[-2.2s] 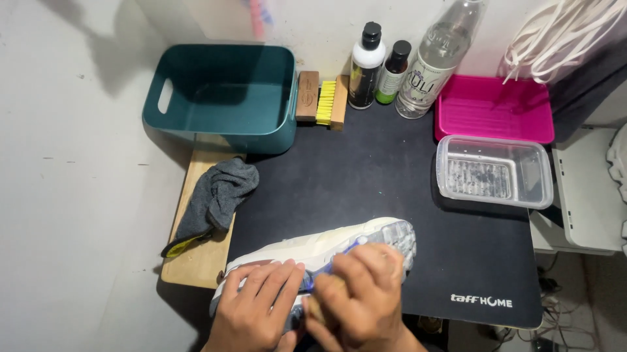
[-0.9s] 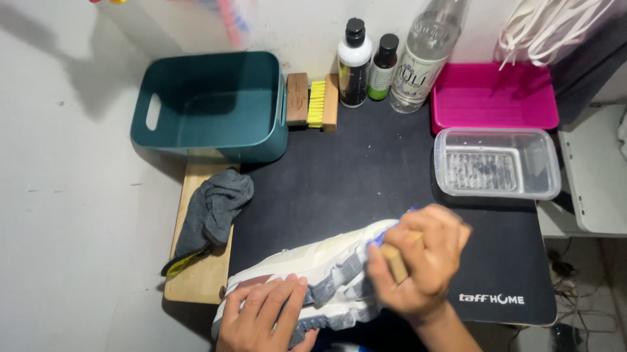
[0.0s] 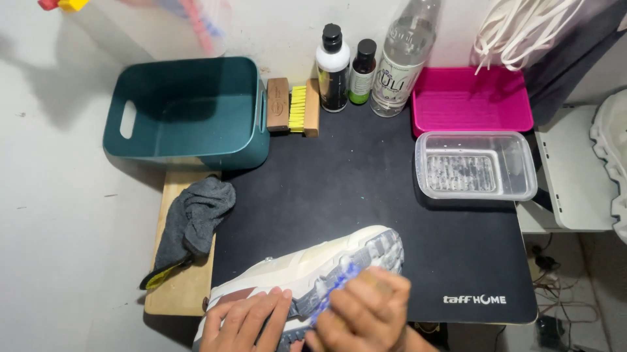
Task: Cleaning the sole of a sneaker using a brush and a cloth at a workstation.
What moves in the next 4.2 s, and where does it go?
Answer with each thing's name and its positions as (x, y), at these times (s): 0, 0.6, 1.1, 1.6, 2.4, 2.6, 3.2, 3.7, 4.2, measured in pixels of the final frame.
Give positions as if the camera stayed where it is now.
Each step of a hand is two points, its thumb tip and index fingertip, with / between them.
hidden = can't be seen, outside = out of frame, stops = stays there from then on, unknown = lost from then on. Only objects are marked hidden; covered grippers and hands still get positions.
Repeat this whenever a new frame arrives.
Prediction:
white sneaker with gray sole: (304, 286) (304, 287) (301, 294) (291, 297) (294, 294) (295, 293) (299, 287) (307, 288) (310, 285)
wooden brush with blue bristles: (341, 293) (358, 286) (328, 310) (334, 308) (398, 260) (326, 315) (388, 273) (339, 318) (399, 274)
left hand: (298, 343)/(289, 291) (302, 341)/(291, 292) (276, 330)/(287, 295) (290, 343)/(283, 296) (294, 335)/(283, 293) (294, 337)/(284, 293) (301, 326)/(287, 287) (306, 336)/(292, 290) (311, 330)/(294, 289)
right hand: (315, 330)/(329, 317) (324, 292)/(338, 280) (297, 347)/(301, 342) (296, 345)/(318, 322) (379, 255)/(393, 247) outside/(311, 336) (367, 273)/(380, 270) outside/(312, 351) (371, 282)/(390, 275)

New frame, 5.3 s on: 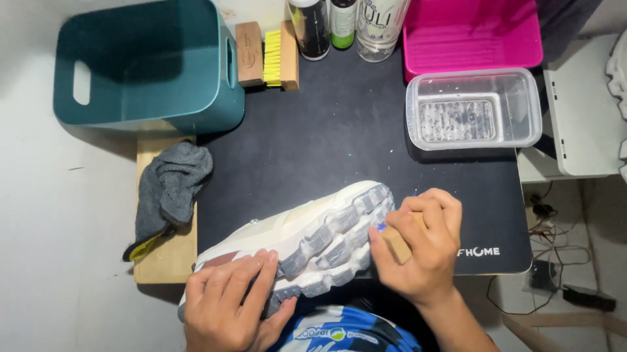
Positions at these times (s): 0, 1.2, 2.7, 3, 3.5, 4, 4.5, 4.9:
white sneaker with gray sole: (292, 248) (287, 251) (280, 254) (282, 254) (282, 251) (281, 251) (278, 252) (277, 255)
wooden brush with blue bristles: (400, 235) (338, 281) (337, 261) (320, 275) (386, 218) (327, 260) (363, 235) (389, 216)
left hand: (295, 293)/(274, 256) (289, 297)/(270, 254) (286, 302)/(267, 255) (271, 324)/(269, 258) (290, 295)/(269, 255) (278, 309)/(269, 255) (288, 297)/(266, 255) (291, 301)/(267, 256)
right hand: (373, 225)/(385, 222) (299, 311)/(321, 291) (303, 278)/(323, 262) (273, 308)/(296, 297) (359, 205)/(373, 207) (278, 297)/(303, 275) (332, 235)/(350, 228) (358, 203)/(372, 205)

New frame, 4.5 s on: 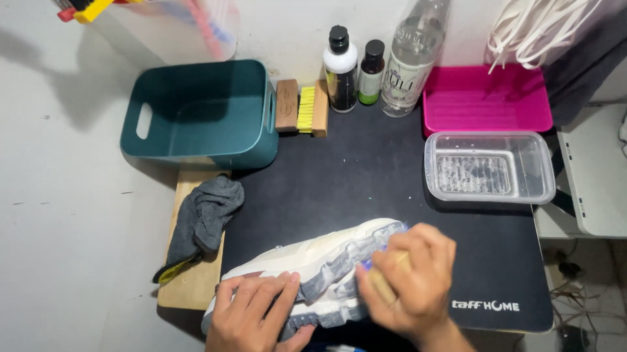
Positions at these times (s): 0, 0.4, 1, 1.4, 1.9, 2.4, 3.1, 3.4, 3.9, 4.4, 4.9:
white sneaker with gray sole: (308, 277) (307, 279) (312, 279) (312, 277) (307, 277) (305, 280) (313, 285) (314, 287) (328, 261) (321, 245) (318, 242)
wooden brush with blue bristles: (386, 268) (411, 251) (358, 292) (367, 273) (388, 249) (405, 245) (497, 274) (488, 268) stops
gray and yellow cloth: (202, 224) (202, 224) (202, 224) (202, 224) (202, 224) (202, 224) (202, 224) (202, 224) (202, 224) (209, 211) (288, 273)
left hand: (315, 319)/(297, 279) (317, 323)/(297, 280) (316, 324)/(299, 281) (318, 324)/(300, 280) (318, 320)/(298, 276) (316, 322)/(297, 276) (314, 324)/(317, 262) (315, 327)/(312, 268) (291, 286)/(326, 241) (221, 235)/(192, 201) (270, 335)/(282, 289)
right hand: (359, 265)/(375, 260) (382, 238)/(395, 240) (323, 322)/(347, 308) (338, 298)/(357, 288) (360, 235)/(374, 241) (395, 243)/(398, 240) (558, 297)/(539, 274) (555, 348)/(565, 338) (365, 315)/(420, 247) (361, 301)/(407, 242) (355, 298)/(400, 244)

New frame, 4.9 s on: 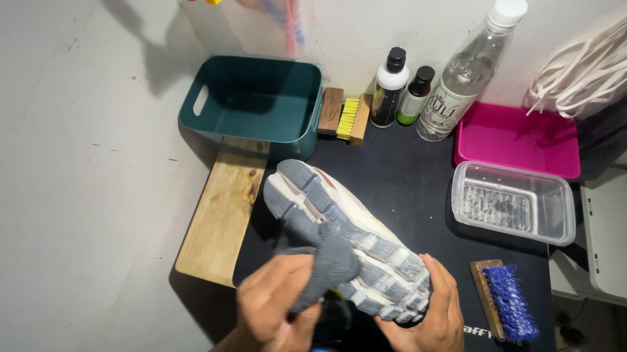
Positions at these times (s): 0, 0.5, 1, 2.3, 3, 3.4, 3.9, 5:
white sneaker with gray sole: (347, 242) (336, 237) (331, 240) (338, 230) (341, 235) (342, 225) (350, 232) (348, 234)
gray and yellow cloth: (319, 262) (350, 252) (333, 269) (349, 248) (322, 260) (347, 257) (332, 277) (350, 259)
left hand: (316, 303)/(323, 270) (362, 273)/(368, 249) (321, 297)/(329, 283) (360, 278)/(366, 259) (335, 314)/(337, 299) (390, 295)/(391, 279) (320, 287)/(348, 283) (353, 317)/(366, 300)
right hand: (372, 302)/(427, 258) (372, 302)/(412, 259) (374, 299)/(402, 264) (372, 303)/(416, 257) (366, 303)/(415, 258) (395, 293)/(418, 253) (377, 301)/(429, 258) (384, 295)/(447, 266)

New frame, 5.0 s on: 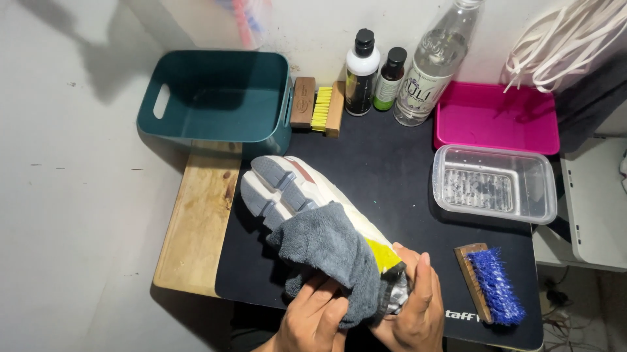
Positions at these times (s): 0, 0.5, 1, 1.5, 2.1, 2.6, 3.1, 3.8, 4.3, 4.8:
gray and yellow cloth: (331, 256) (267, 306) (327, 268) (334, 273) (307, 254) (309, 257) (309, 268) (306, 252) (319, 273) (317, 245)
left hand: (334, 319)/(346, 301) outside/(215, 351) (367, 306)/(369, 286) (385, 307)/(389, 309) (330, 267)/(316, 259) (322, 259)/(310, 256) (323, 295)/(317, 283) (332, 274)/(325, 268) (355, 305)/(349, 294) (357, 264)/(346, 252)
right hand: (365, 293)/(426, 259) (352, 287)/(428, 255) (371, 287)/(428, 255) (380, 287)/(434, 258) (354, 291)/(427, 257) (355, 293)/(424, 256) (353, 290)/(420, 256) (353, 292)/(422, 253) (365, 287)/(423, 257) (355, 293)/(422, 255)

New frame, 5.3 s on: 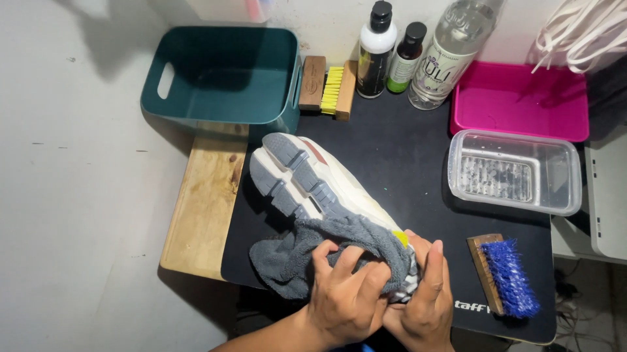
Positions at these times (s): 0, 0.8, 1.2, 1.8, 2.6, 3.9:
gray and yellow cloth: (328, 249) (319, 262) (322, 248) (308, 261) (321, 270) (306, 258)
left hand: (384, 288)/(385, 272) (349, 307)/(344, 289) (353, 290)/(358, 274) (324, 302)/(328, 296) (369, 322)/(378, 311) (331, 288)/(329, 296)
right hand: (377, 279)/(439, 250) (367, 286)/(438, 251) (367, 281)/(435, 249) (363, 283)/(436, 247) (377, 275)/(434, 248) (356, 275)/(439, 243)

